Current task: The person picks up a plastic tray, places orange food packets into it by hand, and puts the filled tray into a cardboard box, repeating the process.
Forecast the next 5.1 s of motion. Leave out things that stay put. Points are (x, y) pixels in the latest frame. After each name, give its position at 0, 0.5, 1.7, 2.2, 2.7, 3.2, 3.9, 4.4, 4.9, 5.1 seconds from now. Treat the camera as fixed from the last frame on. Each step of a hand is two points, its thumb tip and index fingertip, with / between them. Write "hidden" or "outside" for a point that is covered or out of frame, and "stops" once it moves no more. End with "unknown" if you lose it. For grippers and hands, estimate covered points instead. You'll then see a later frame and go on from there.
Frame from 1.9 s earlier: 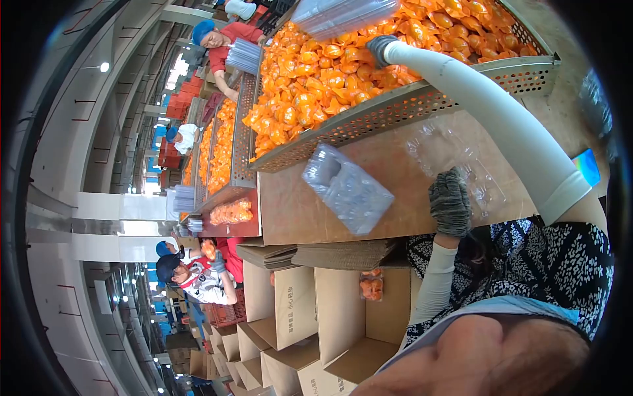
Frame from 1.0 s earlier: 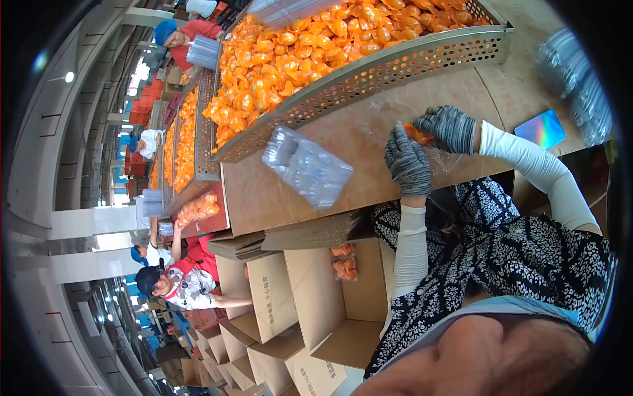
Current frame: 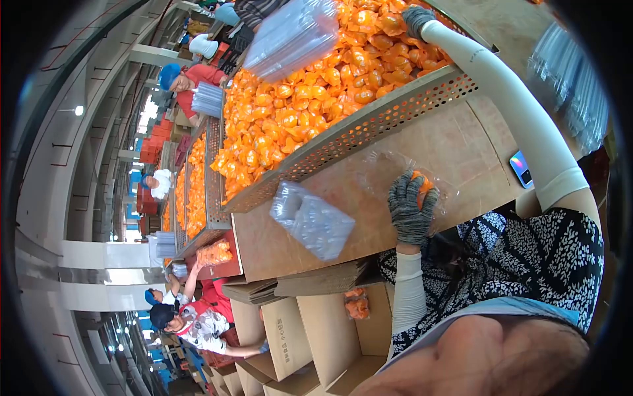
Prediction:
clear plastic clamshell tray: (410, 186) (409, 189) (410, 194) (409, 188) (408, 192) (407, 192) (405, 190) (411, 190) (420, 199) (421, 203)
handful of orange food packets: (422, 186) (420, 185) (420, 187) (417, 185) (417, 187) (416, 187) (417, 187) (416, 188) (410, 197) (410, 198)
handful of orange food packets: hidden (431, 90) (427, 216) (424, 213) (425, 215) (423, 213) (422, 213) (419, 213) (420, 215) (425, 217)
left hand: (430, 192)/(419, 179) (419, 202)/(416, 178) (423, 201)/(411, 177) (441, 220)/(414, 183) (440, 223)/(413, 184) (439, 223)/(412, 184) (442, 215)/(411, 184) (433, 210)/(416, 190) (433, 213)/(402, 194) (428, 221)/(396, 205)
right hand: (423, 38)/(413, 30) (438, 111)/(424, 77) (435, 229)/(423, 208) (414, 98)/(402, 85) (402, 62)/(396, 45) (443, 211)/(434, 184) (442, 203)/(434, 187) (393, 155)/(393, 143) (434, 211)/(411, 184) (439, 216)/(418, 181)

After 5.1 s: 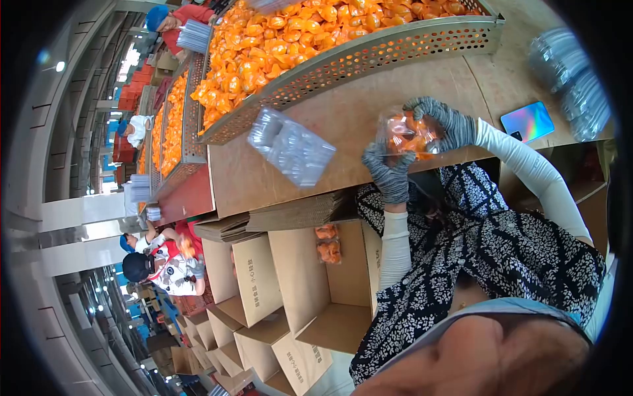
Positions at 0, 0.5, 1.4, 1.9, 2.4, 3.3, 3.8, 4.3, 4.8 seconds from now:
clear plastic clamshell tray: (409, 134) (408, 127) (401, 117) (398, 115) (395, 117) (403, 107) (408, 109) (384, 159) (323, 287)
handful of orange food packets: (399, 127) (402, 116) (395, 109) (392, 108) (388, 110) (400, 94) (399, 97) (365, 158) hidden
handful of orange food packets: (412, 148) (411, 142) (405, 132) (403, 129) (396, 132) (406, 124) (411, 120) (395, 174) hidden
handful of orange food packets: (422, 132) (416, 120) (407, 104) (405, 101) (402, 100) (412, 105) (416, 108) (385, 146) hidden
left hand: (415, 153)/(382, 133) (413, 155)/(407, 131) (411, 144)/(401, 126) (409, 145)/(396, 124) (378, 123)/(381, 132) (406, 119)/(393, 99) (406, 122)/(390, 103) (381, 180)/(347, 152) (321, 294)/(323, 287)
right hand: (427, 151)/(409, 111) (422, 149)/(415, 125) (421, 139)/(410, 121) (419, 142)/(408, 124) (416, 137)/(398, 126) (429, 131)/(418, 117) (414, 98)/(409, 92) (406, 147)/(400, 133) (395, 148)/(388, 143)

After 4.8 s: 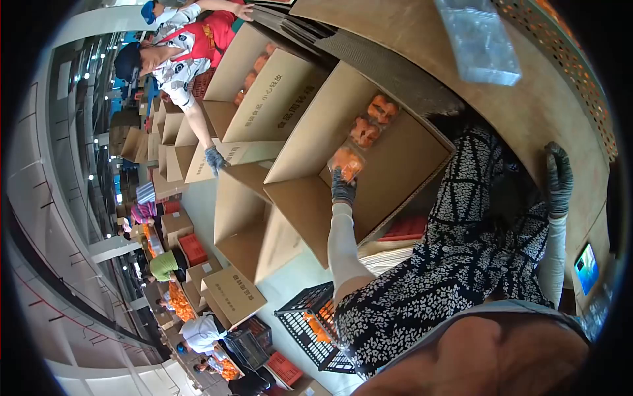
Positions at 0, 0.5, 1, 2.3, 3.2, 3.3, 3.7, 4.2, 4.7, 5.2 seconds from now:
clear plastic clamshell tray: hidden hidden hidden (498, 39) (551, 77) (570, 105) (568, 143) (569, 163) (565, 137) (556, 125)
left hand: (339, 167)/(344, 161) (354, 166)/(347, 171) (350, 155)/(344, 157) (490, 88)/(469, 59) (490, 92)/(476, 70) (497, 98)/(481, 76) (553, 156)/(554, 132) (559, 149)/(561, 139) (556, 169)/(561, 137) (554, 158)/(549, 120)
right hand: (550, 159)/(550, 149) (553, 158)/(553, 148) (549, 153)/(550, 144) (512, 93)/(504, 82) (573, 132)/(573, 114) (570, 172)/(567, 156) (559, 205)/(559, 189) unknown

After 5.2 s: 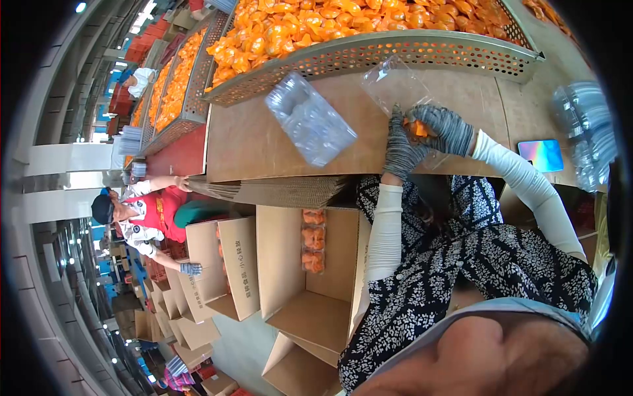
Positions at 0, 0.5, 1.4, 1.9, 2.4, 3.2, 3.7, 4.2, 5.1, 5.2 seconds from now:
clear plastic clamshell tray: (408, 109) (416, 111) (421, 110) (426, 116) (413, 108) (421, 107) (427, 108) (419, 109) (409, 109) (409, 108)
handful of orange food packets: (418, 128) (425, 127) (426, 124) (424, 125) (427, 118) (432, 116) (435, 117) (428, 118) (420, 109) (417, 106)
handful of orange food packets: hidden hidden hidden (452, 90) (432, 111) (440, 113) (444, 115) (437, 113) (433, 115) (430, 114)
left hand: (425, 136)/(404, 110) (442, 140)/(412, 107) (428, 131)/(426, 113) (425, 129)/(413, 100) (425, 126)/(422, 97) (443, 125)/(436, 110) (443, 126)/(437, 112) (437, 131)/(428, 106) (420, 156)/(427, 108) (419, 167)/(421, 106)
right hand: (422, 140)/(410, 114) (431, 137)/(418, 117) (459, 2)/outside (453, 108)/(447, 70) (438, 121)/(425, 100) (472, 8)/(476, 3) (497, 23)/(489, 7) (472, 3)/outside (431, 150)/(433, 146) (425, 150)/(422, 145)

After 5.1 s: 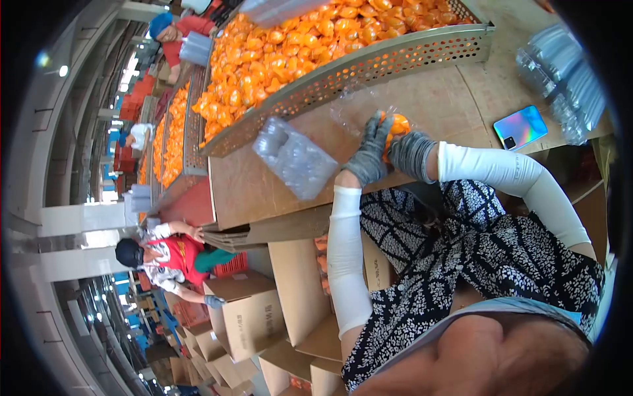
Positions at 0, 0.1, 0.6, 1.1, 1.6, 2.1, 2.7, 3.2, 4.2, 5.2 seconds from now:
clear plastic clamshell tray: (376, 126) (374, 126) (381, 124) (373, 126) (377, 123) (380, 122) (382, 121) (383, 121) (378, 140) (381, 139)
handful of orange food packets: (389, 151) (388, 151) (402, 152) (405, 147) (408, 146) (406, 145) (404, 149) (402, 149) (400, 151) (404, 154)
handful of orange food packets: hidden hidden hidden hidden hidden hidden (430, 121) (413, 139) hidden hidden
left hand: (397, 166)/(391, 121) (398, 177)/(384, 120) (417, 154)/(397, 124) (420, 155)/(396, 124) (423, 153)/(400, 121) (424, 153)/(399, 120) (421, 157)/(388, 117) (420, 156)/(397, 123) (415, 158)/(396, 139) (419, 164)/(401, 140)
right hand: (404, 158)/(405, 154) (398, 160)/(395, 157) (369, 15)/(375, 14) (183, 198)/(163, 192) (166, 266)/(141, 257) outside (431, 140)/(423, 110) (417, 155)/(411, 124) (377, 134)/(376, 114) (396, 128)/(387, 115)

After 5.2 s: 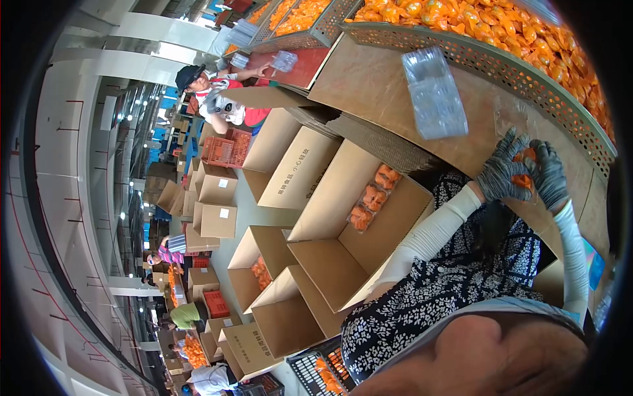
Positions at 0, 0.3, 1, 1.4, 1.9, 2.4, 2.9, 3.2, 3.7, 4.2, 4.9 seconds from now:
handful of orange food packets: hidden hidden hidden hidden (510, 150) (510, 148) (510, 145) (510, 143) (512, 135) (512, 134) (506, 133)
handful of orange food packets: (527, 154) (529, 160) (531, 152) (528, 155) (525, 159) (526, 153) (527, 151) (528, 150) (530, 146) (531, 146) (526, 137)
handful of orange food packets: (522, 181) (524, 181) (522, 176) (523, 178) (508, 177) (508, 176) (508, 173) (507, 168) (508, 162) (509, 159) (506, 157)
handful of orange food packets: hidden hidden (530, 167) (531, 166) (523, 182) (525, 179) (527, 173) (524, 172) (524, 167) (521, 166) hidden
left hand: (525, 200)/(529, 171) (528, 199)/(528, 152) (527, 192)/(530, 159) (527, 187)/(528, 157) (509, 195)/(500, 160) (510, 196)/(510, 152) (515, 188)/(514, 156) (510, 182)/(508, 158) (505, 176)/(509, 149) (508, 175)/(508, 148) (495, 144)/(493, 142)
right hand: (532, 158)/(535, 142) (531, 167)/(534, 150) (537, 119)/(535, 113) (531, 201)/(535, 145) (520, 198)/(532, 157) (521, 190)/(531, 168) (521, 191)/(524, 180) (521, 191)/(521, 180) (520, 184)/(519, 172) (515, 183)/(517, 169) (519, 174)/(519, 164)

